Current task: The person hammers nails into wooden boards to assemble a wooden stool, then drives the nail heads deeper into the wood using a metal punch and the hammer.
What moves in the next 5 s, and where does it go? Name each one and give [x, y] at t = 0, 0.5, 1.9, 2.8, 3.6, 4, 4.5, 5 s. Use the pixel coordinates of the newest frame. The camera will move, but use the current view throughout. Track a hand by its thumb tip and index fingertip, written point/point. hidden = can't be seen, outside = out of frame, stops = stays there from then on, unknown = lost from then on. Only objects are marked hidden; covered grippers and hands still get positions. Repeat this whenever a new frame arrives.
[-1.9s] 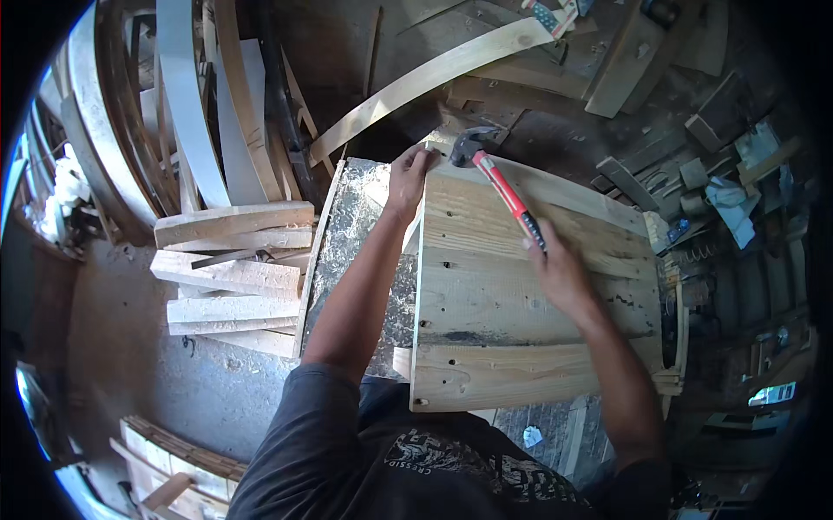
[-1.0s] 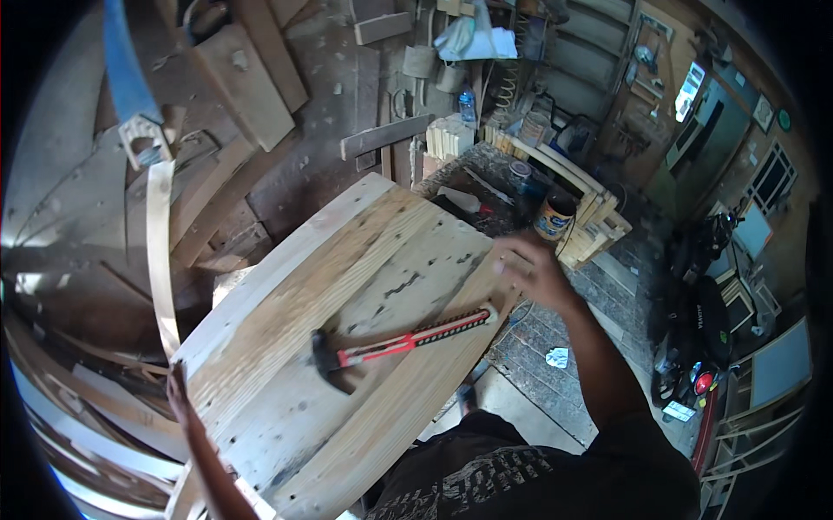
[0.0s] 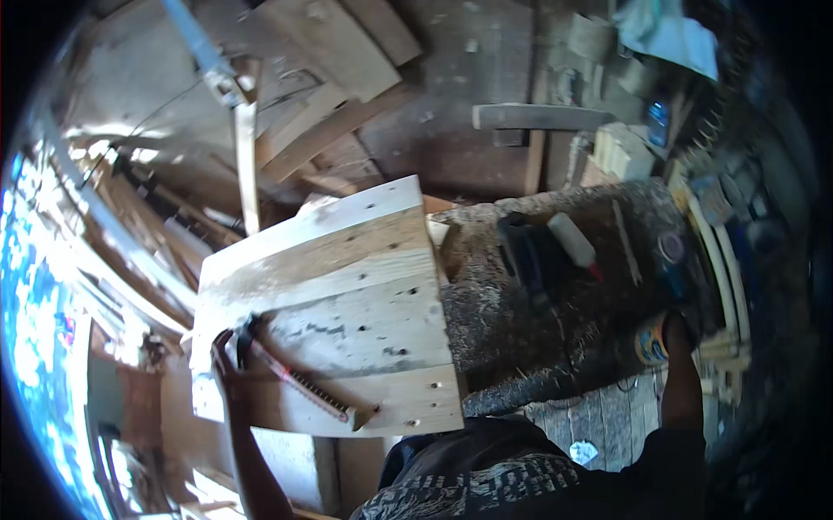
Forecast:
metal nail: hidden hidden [362, 338] hidden [306, 512] outside outside outside
left hand: [256, 360]/[227, 334] [236, 350]/[236, 337] [342, 349]/[337, 292] [227, 345]/[246, 358] outside/[314, 514] outside outside outside
right hand: [662, 323]/[671, 320] [667, 313]/[674, 310] [345, 321]/[348, 316] [641, 325]/[643, 312] [309, 509]/[302, 504] [278, 517]/[278, 515] [269, 517]/[272, 514] [283, 518]/[286, 515]

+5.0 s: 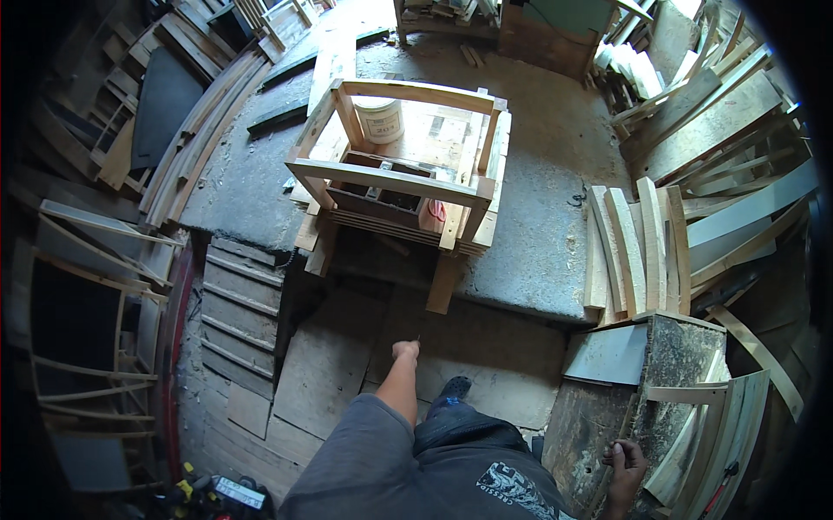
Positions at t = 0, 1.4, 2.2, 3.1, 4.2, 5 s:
metal nail: [418, 338] [425, 289] [458, 266] hidden hidden hidden
left hand: [419, 343]/[409, 347] [425, 292]/[422, 288] [452, 273]/[458, 273] [367, 227]/[364, 233] [557, 321]/[552, 323] unknown
right hand: [619, 447]/[617, 444] [608, 443]/[607, 442] [607, 440]/[605, 438] [606, 449]/[604, 448] [695, 519]/[701, 519] unknown

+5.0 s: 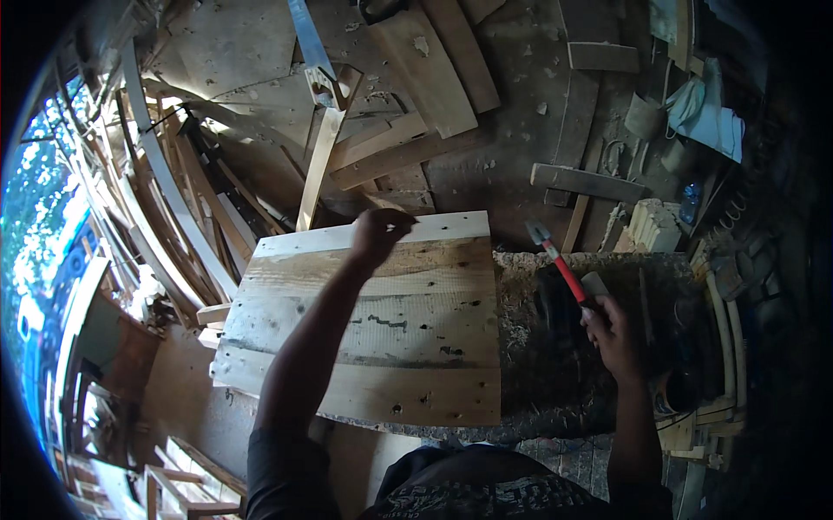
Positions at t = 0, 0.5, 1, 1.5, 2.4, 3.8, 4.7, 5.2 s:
red-handled claw hammer: [568, 276] [581, 286] [545, 231] [499, 213] [511, 156] [587, 122] [534, 158] [495, 236]
metal nail: [414, 225] [461, 217] [476, 216] [478, 215] [476, 220] [476, 220] [476, 220] hidden
left hand: [409, 228]/[410, 224] [459, 220]/[458, 216] [475, 217]/[476, 212] [476, 217]/[478, 213] [445, 224]/[455, 211] [431, 201]/[435, 192] [439, 209]/[437, 206] [439, 208]/[437, 207]
right hand: [588, 313]/[586, 309] [598, 330]/[597, 326] [565, 282]/[568, 275] [536, 246]/[534, 220] [546, 206]/[548, 170] [562, 196]/[573, 174] [543, 220]/[548, 185] [524, 267]/[524, 239]

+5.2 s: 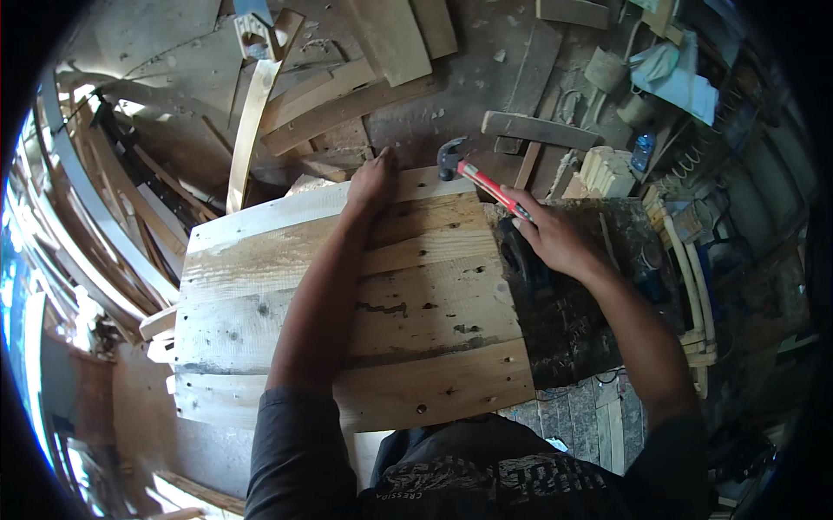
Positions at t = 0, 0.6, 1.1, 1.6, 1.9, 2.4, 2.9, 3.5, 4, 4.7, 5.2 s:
red-handled claw hammer: [496, 191] [499, 177] [488, 172] [488, 175] [490, 173] [535, 167] [539, 192] [547, 174] [568, 158] [546, 180] [605, 135]
metal nail: hidden [440, 191] [455, 194] [466, 194] [470, 195] [465, 194] [467, 195] [467, 196] [473, 197] [462, 213] [462, 213]
left hand: [398, 162]/[392, 161] [435, 179]/[429, 187] [444, 198]/[443, 192] [454, 198]/[453, 199] [458, 201]/[454, 200] [455, 202]/[452, 197] [457, 210]/[454, 203] [460, 213]/[456, 203] [464, 212]/[460, 205] [386, 471]/[396, 469] [420, 416]/[426, 413]
right hand: [516, 222]/[512, 191] [481, 194]/[489, 196] [473, 199]/[479, 199] [472, 202]/[479, 199] [478, 197]/[487, 200] [553, 198]/[550, 186] [561, 217]/[553, 192] [566, 212]/[554, 174] [578, 198]/[568, 158] [566, 219]/[555, 183] [605, 185]/[599, 141]

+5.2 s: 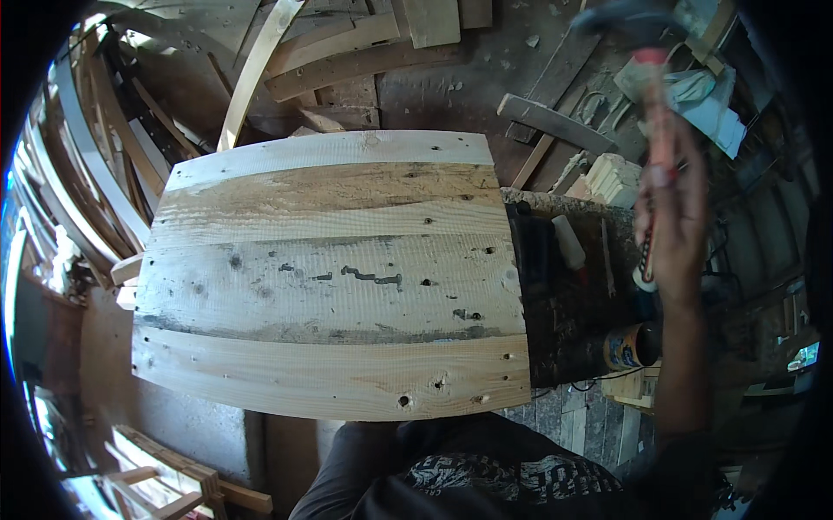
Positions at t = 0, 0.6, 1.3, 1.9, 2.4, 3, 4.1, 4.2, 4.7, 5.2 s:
red-handled claw hammer: [659, 130] [542, 208] [665, 144] [568, 253] [536, 351] stops
left hand: [393, 398]/[399, 396] [389, 385]/[395, 384] [384, 375]/[390, 376] [378, 356]/[385, 359] [376, 366]/[369, 360] [422, 405]/[422, 402] [479, 411]/[467, 398] [484, 410]/[472, 398] [559, 407]/[558, 388] [592, 383]/[595, 377]
right hand: [647, 182]/[646, 136] [571, 230]/[569, 190] [598, 205]/[610, 156] [568, 288]/[575, 256] [590, 334]/[593, 325] [615, 333]/[618, 332] [625, 325]/[626, 325] [624, 325]/[626, 324] [650, 327]/[649, 318] [577, 361]/[581, 334]

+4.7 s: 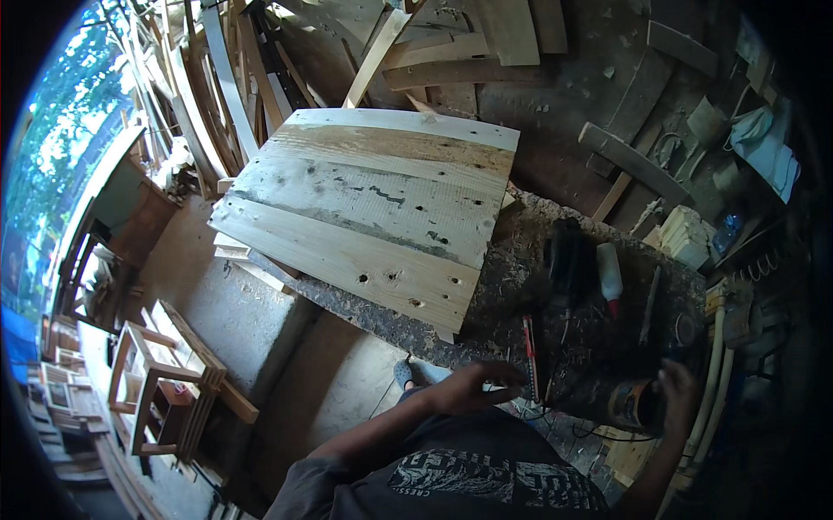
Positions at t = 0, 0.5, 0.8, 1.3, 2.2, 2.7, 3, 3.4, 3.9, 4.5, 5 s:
red-handled claw hammer: [530, 348] [530, 348] [529, 339] [545, 332] [523, 207] [570, 174] [513, 190] [514, 223] [548, 194] [519, 227] [500, 234]
metal nail: hidden [535, 333] [459, 195] [471, 201] [468, 203] [435, 200] [435, 200] [435, 200] [435, 200] [435, 200] hidden
left hand: [515, 396]/[523, 378] [523, 339]/[526, 332] [462, 194]/[465, 193] [481, 212]/[481, 207] [478, 219]/[482, 211] [447, 230]/[457, 205] [381, 344]/[388, 343] [444, 269]/[446, 262] [445, 269]/[448, 264] stops
right hand: [658, 375]/[661, 366] [550, 355]/[566, 333] [523, 358]/[536, 347] [542, 351]/[553, 347] [547, 254]/[547, 207] [574, 241]/[584, 185] [546, 244]/[549, 185] [543, 267]/[546, 217] [550, 255]/[561, 200] [529, 269]/[545, 220] [525, 275]/[531, 229]

